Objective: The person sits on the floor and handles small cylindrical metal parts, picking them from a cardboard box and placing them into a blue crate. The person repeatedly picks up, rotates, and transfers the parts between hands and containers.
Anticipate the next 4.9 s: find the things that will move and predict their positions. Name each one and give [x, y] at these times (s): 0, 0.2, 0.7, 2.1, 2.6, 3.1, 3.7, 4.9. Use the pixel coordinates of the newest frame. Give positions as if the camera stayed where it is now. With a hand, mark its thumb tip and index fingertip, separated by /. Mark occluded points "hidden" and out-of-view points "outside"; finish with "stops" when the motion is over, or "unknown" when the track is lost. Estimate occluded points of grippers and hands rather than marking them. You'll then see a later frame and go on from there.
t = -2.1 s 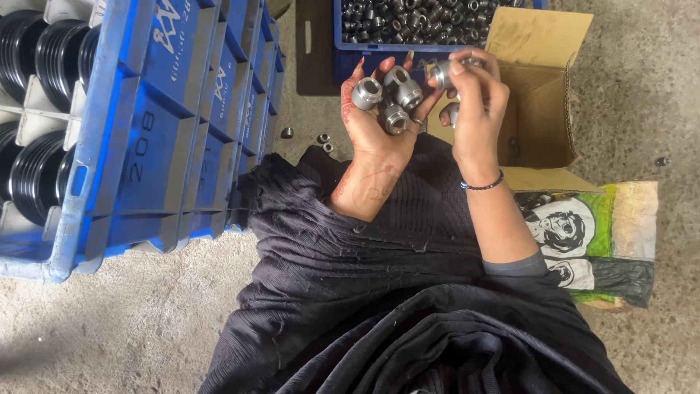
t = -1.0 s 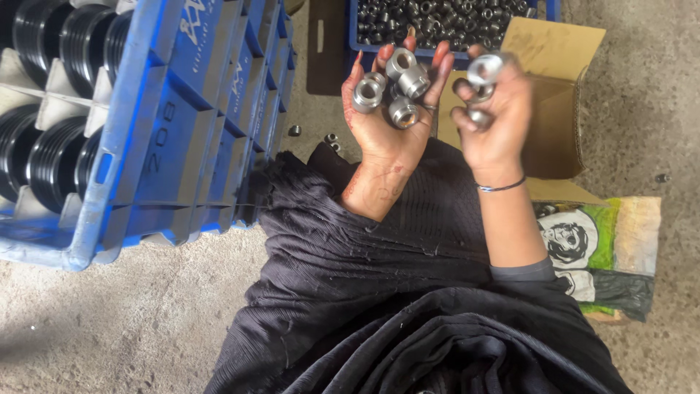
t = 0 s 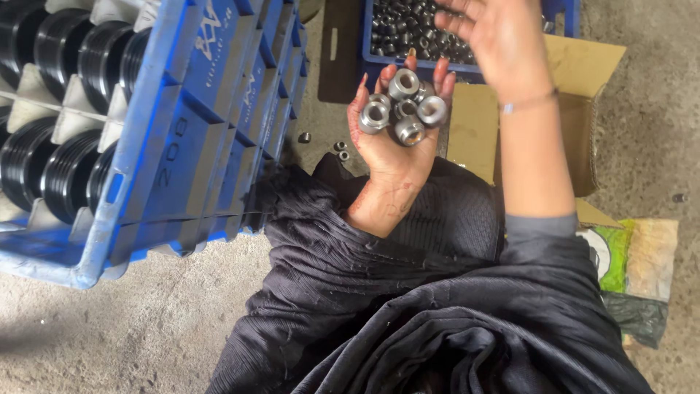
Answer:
handful of cylindrical metal parts: [404, 107] [402, 104] [401, 102] [421, 113] [417, 109] [413, 105] [432, 124] [438, 128]
bunch of cylindrical metal parts: hidden hidden [448, 112] [480, 106] [482, 100] [511, 101] [484, 117] [498, 111]
left hand: [359, 87]/[390, 77] [359, 86]/[389, 71] [359, 83]/[396, 74] [394, 86]/[427, 83] [385, 81]/[420, 77] [375, 78]/[414, 70] [417, 89]/[455, 78] [419, 90]/[467, 79]
right hand: outside [443, 88]/[445, 79] [438, 126]/[454, 114] [518, 85]/[486, 96] [472, 112]/[478, 110] [514, 97]/[539, 92] [446, 119]/[462, 112] [469, 116]/[477, 104]

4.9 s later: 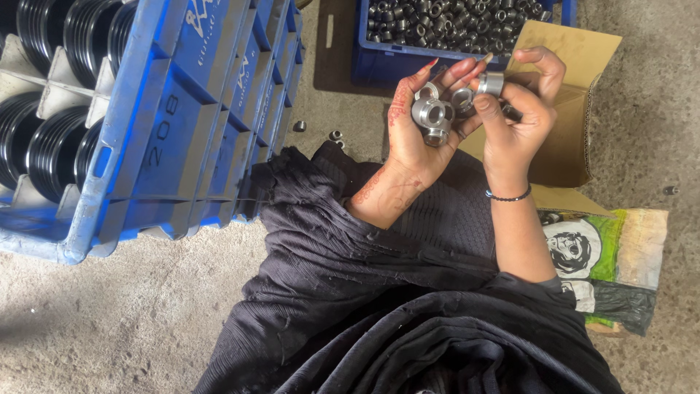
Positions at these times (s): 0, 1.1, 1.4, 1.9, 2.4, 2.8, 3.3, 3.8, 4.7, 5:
handful of cylindrical metal parts: [436, 112] [429, 107] [419, 106] [416, 105] [421, 107] [419, 105] [420, 103] [410, 99] [400, 95] [406, 101]
bunch of cylindrical metal parts: [498, 94] [501, 111] [490, 112] [486, 97] [492, 99] [491, 102] [484, 104] [503, 101] [463, 117] [484, 111]
left hand: [419, 71]/[467, 62] [405, 66]/[463, 46] [394, 68]/[451, 44] [394, 66]/[452, 46] [398, 64]/[458, 54] [396, 61]/[455, 52] [398, 59]/[455, 51] [386, 57]/[441, 41] [367, 62]/[407, 69] [379, 66]/[414, 82]
right hand: [468, 98]/[477, 87] [518, 78]/[501, 72] [456, 94]/[462, 84] [454, 102]/[474, 90] [459, 105]/[476, 93] [459, 109]/[473, 95] [451, 112]/[465, 96] [531, 73]/[512, 75] [426, 140]/[439, 123] [443, 121]/[459, 113]

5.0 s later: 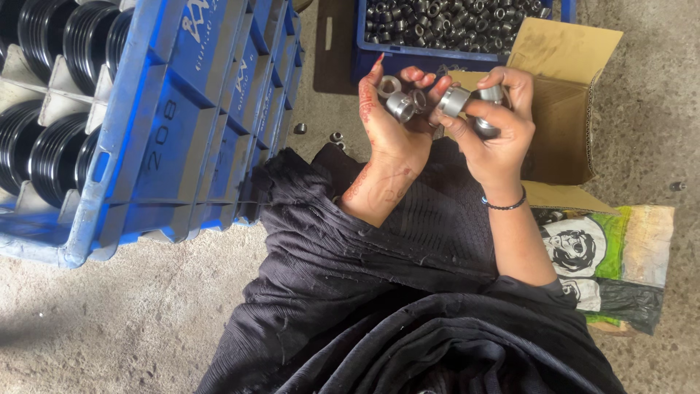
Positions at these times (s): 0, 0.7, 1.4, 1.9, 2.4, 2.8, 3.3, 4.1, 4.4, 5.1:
handful of cylindrical metal parts: [400, 101] [404, 99] [401, 100] [408, 99] [424, 109] [425, 114] [424, 121] [423, 114] [420, 115] [414, 110]
bunch of cylindrical metal parts: [478, 108] [475, 107] [467, 107] [493, 112] [475, 121] [495, 107] [490, 103] [484, 108] [484, 109] [478, 123]
left hand: [373, 67]/[408, 82] [373, 70]/[415, 83] [373, 71]/[410, 79] [384, 66]/[431, 48] [408, 70]/[458, 54] [412, 65]/[446, 62] [414, 75]/[446, 71] [415, 71]/[442, 68] [417, 70]/[439, 76] [403, 59]/[430, 56]
right hand: [438, 120]/[453, 112] [436, 120]/[455, 112] [433, 120]/[447, 110] [525, 84]/[510, 84] [438, 121]/[445, 106] [473, 100]/[480, 96] [456, 107]/[474, 99] [453, 119]/[460, 105] [448, 121]/[458, 104] [495, 106]/[470, 101]

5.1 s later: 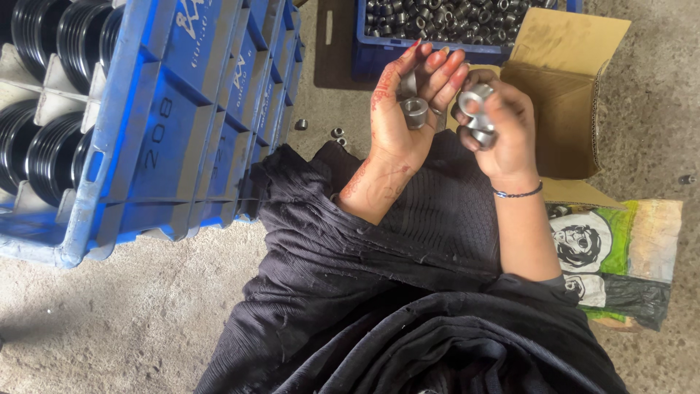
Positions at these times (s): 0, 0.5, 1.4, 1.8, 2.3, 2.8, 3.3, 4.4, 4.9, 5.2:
handful of cylindrical metal parts: [412, 103] [427, 98] [457, 77] [474, 86] [477, 86] [479, 86] [480, 85] [434, 80] [442, 52] [460, 63]
bunch of cylindrical metal parts: [478, 114] [509, 104] [496, 112] [496, 113] [495, 113] [494, 114] [491, 119] [477, 40] hidden hidden
left hand: [400, 50]/[428, 47] [402, 54]/[433, 84] [462, 75]/[470, 48] [460, 74]/[468, 71] [462, 82]/[469, 79] [464, 77]/[474, 76] [484, 87]/[486, 58] [424, 72]/[428, 67] [435, 48]/[447, 56] [441, 54]/[454, 62]
right hand: [494, 96]/[470, 91] [560, 65]/[525, 87] [477, 94]/[481, 85] [470, 101]/[474, 94] [468, 100]/[472, 92] [468, 100]/[469, 87] [464, 105]/[465, 89] [497, 6]/[475, 17] outside [508, 26]/[509, 27]

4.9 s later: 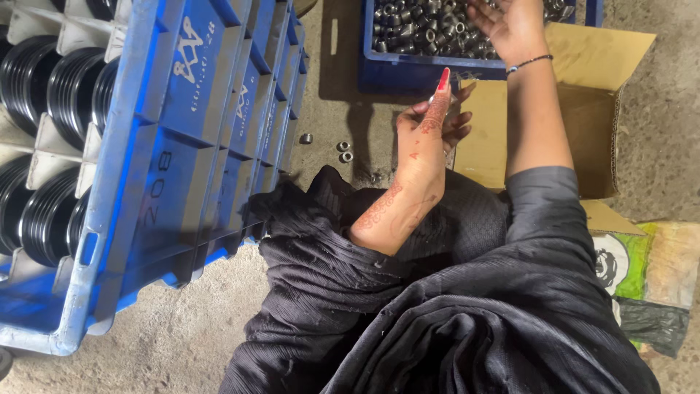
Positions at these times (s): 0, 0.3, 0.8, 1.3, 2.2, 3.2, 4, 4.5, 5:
handful of cylindrical metal parts: [451, 90] [469, 101] [527, 122] [504, 129] [464, 169] [467, 161] [475, 165] [471, 163] [464, 160]
bunch of cylindrical metal parts: hidden hidden [564, 174] [564, 174] [564, 174] [564, 174] [520, 157] [518, 156] [545, 158]
left hand: [444, 88]/[455, 92] [450, 94]/[463, 98] [514, 130]/[511, 82] [521, 133]/[522, 113] [453, 156]/[463, 158] [463, 139]/[477, 165] [472, 144]/[485, 171] [470, 155]/[474, 159] [459, 149]/[472, 161]
right hand: outside [517, 47]/[518, 48] [482, 178]/[486, 186] [498, 165]/[512, 167] [511, 173]/[523, 157] [477, 189]/[497, 171] [469, 184]/[480, 167] [464, 191]/[462, 184] [476, 183]/[477, 180]

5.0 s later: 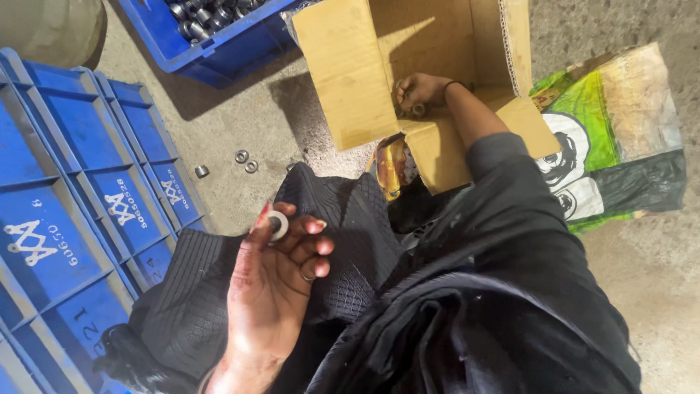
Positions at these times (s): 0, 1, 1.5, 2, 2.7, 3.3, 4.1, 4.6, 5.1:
handful of cylindrical metal parts: [275, 225] [271, 241] [269, 249] [263, 246] [272, 251] [289, 252] [312, 254] [317, 276] [296, 287]
bunch of cylindrical metal parts: [413, 105] [253, 210] hidden hidden hidden hidden hidden hidden hidden
bunch of cylindrical metal parts: hidden [455, 106] [455, 106] [455, 106] hidden hidden [384, 117] [346, 211] [345, 217]
left hand: [256, 221]/[292, 212] [201, 214]/[248, 196] [201, 217]/[251, 224] [200, 216]/[250, 223] [207, 220]/[255, 218] [220, 223]/[267, 220] [243, 224]/[295, 169] [270, 244]/[313, 207] [253, 254]/[295, 236]
right hand: [398, 111]/[398, 106] [199, 286]/[198, 255] unknown

